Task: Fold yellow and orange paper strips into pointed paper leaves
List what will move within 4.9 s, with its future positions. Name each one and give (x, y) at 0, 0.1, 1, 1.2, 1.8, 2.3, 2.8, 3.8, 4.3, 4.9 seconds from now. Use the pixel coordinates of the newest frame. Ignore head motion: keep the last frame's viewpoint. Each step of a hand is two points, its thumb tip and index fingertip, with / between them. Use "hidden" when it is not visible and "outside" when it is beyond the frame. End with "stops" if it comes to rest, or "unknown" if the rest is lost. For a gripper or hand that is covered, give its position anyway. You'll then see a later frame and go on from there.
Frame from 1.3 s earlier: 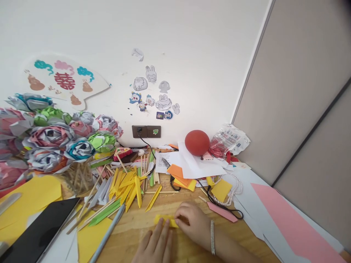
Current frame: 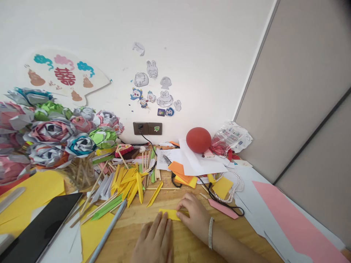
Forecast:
yellow paper strip: (173, 215) (173, 214) (173, 214) (174, 215) (174, 215) (168, 212) (169, 212) (167, 220) (168, 216) (168, 215)
left hand: (165, 244)/(174, 223) (166, 243)/(174, 222) (168, 244)/(173, 220) (168, 247)/(171, 221) (155, 249)/(164, 222) (154, 237)/(160, 215) (158, 218)/(167, 206) (165, 223)/(168, 232) (167, 228)/(169, 239) (165, 227)/(167, 233)
right hand: (179, 214)/(178, 212) (179, 212)/(178, 212) (175, 218)/(178, 211) (180, 220)/(182, 210) (190, 224)/(185, 211) (181, 217)/(185, 209) (178, 218)/(181, 208) (182, 216)/(173, 227) (175, 227)/(173, 230) (172, 227)/(174, 226)

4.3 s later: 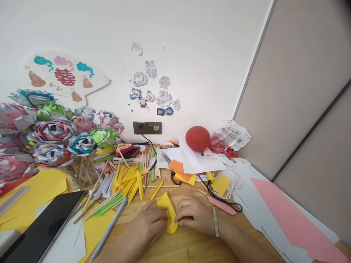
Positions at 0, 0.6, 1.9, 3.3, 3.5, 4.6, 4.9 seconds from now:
left hand: (167, 224)/(169, 234) (165, 223)/(167, 229) (169, 221)/(168, 221) (157, 215)/(168, 208) (160, 212)/(161, 207) (157, 227)/(165, 228) (160, 233)/(164, 235)
right hand: (175, 223)/(173, 225) (172, 223)/(174, 222) (170, 227)/(176, 215) (184, 210)/(176, 203) (174, 224)/(169, 220) (176, 221)/(175, 223) (174, 229)/(174, 226)

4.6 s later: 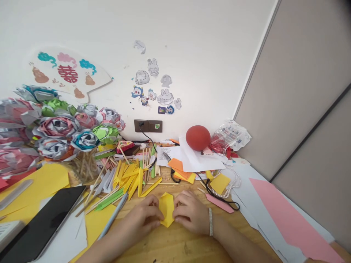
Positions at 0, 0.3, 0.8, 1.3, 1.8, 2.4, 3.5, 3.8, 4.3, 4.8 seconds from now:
left hand: (156, 223)/(163, 224) (159, 228)/(163, 230) (161, 225)/(162, 227) (166, 220)/(162, 225) stops
right hand: (175, 217)/(173, 219) (173, 225)/(173, 222) (171, 226)/(173, 221) (169, 223)/(171, 219) (167, 233)/(171, 217) (169, 226)/(172, 213) (175, 222)/(176, 209) (176, 215)/(179, 209) (178, 209)/(180, 210) (175, 207)/(171, 205)

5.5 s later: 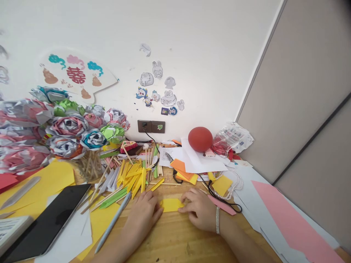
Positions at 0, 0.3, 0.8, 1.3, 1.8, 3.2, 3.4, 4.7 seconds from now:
yellow paper strip: (172, 205) (171, 204) (169, 198) (174, 212) (171, 211) (169, 203) stops
left hand: (159, 206)/(157, 211) (157, 207)/(153, 209) (164, 213)/(171, 212) (167, 219)/(175, 215) (169, 236)/(172, 205) (156, 207)/(158, 214) (158, 206)/(158, 215) (158, 201)/(158, 206)
right hand: (189, 211)/(178, 213) (193, 212)/(181, 214) (179, 224)/(173, 222) (187, 205)/(175, 203) (181, 215)/(173, 211) (177, 203)/(180, 204) (176, 207)/(179, 204) (168, 209)/(166, 208)

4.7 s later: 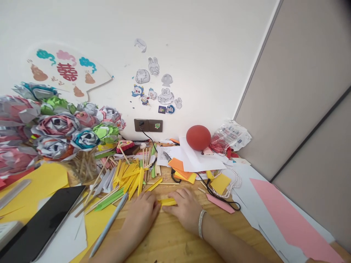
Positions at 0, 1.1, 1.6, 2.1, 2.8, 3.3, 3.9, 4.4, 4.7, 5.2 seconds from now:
yellow paper strip: (167, 202) (168, 204) (168, 209) (168, 209) (166, 214) (167, 213) (167, 215) (166, 212) (168, 210) (170, 213)
left hand: (156, 201)/(156, 206) (160, 208)/(160, 213) (161, 211)/(160, 218) (160, 205)/(156, 207) (167, 215)/(163, 216) (166, 216)/(163, 225) (167, 216)/(164, 227) (163, 210)/(162, 214) (166, 210)/(168, 205) (163, 211)/(161, 220)
right hand: (166, 209)/(164, 209) (173, 205)/(176, 205) (173, 208)/(175, 210) (174, 207)/(178, 204) (170, 211)/(172, 213) (170, 212)/(169, 211) (172, 214)/(167, 216) (176, 214)/(167, 216) (174, 212)/(168, 208) (172, 214)/(171, 218)

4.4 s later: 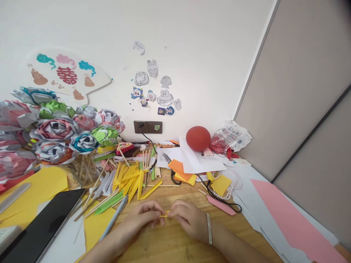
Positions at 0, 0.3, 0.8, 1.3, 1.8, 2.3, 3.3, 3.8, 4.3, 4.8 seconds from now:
yellow paper strip: (166, 215) (168, 212) (170, 216) (167, 214) (168, 217) (168, 215) (168, 204) (140, 201) (110, 197) (111, 197)
left hand: (163, 213)/(162, 217) (166, 213)/(168, 207) (163, 214)/(161, 223) (160, 215)/(156, 226) (165, 217)/(163, 226) (162, 212)/(157, 222) (154, 204)/(148, 214) (133, 190)/(129, 201) (141, 197)/(137, 206) (143, 199)/(140, 208)
right hand: (176, 217)/(167, 219) (174, 215)/(168, 211) (172, 217)/(171, 221) (176, 213)/(168, 213) (171, 220)/(166, 220) (173, 214)/(171, 218) (181, 198)/(188, 213) (193, 183)/(192, 191) (191, 189)/(185, 180) (192, 188)/(186, 177)

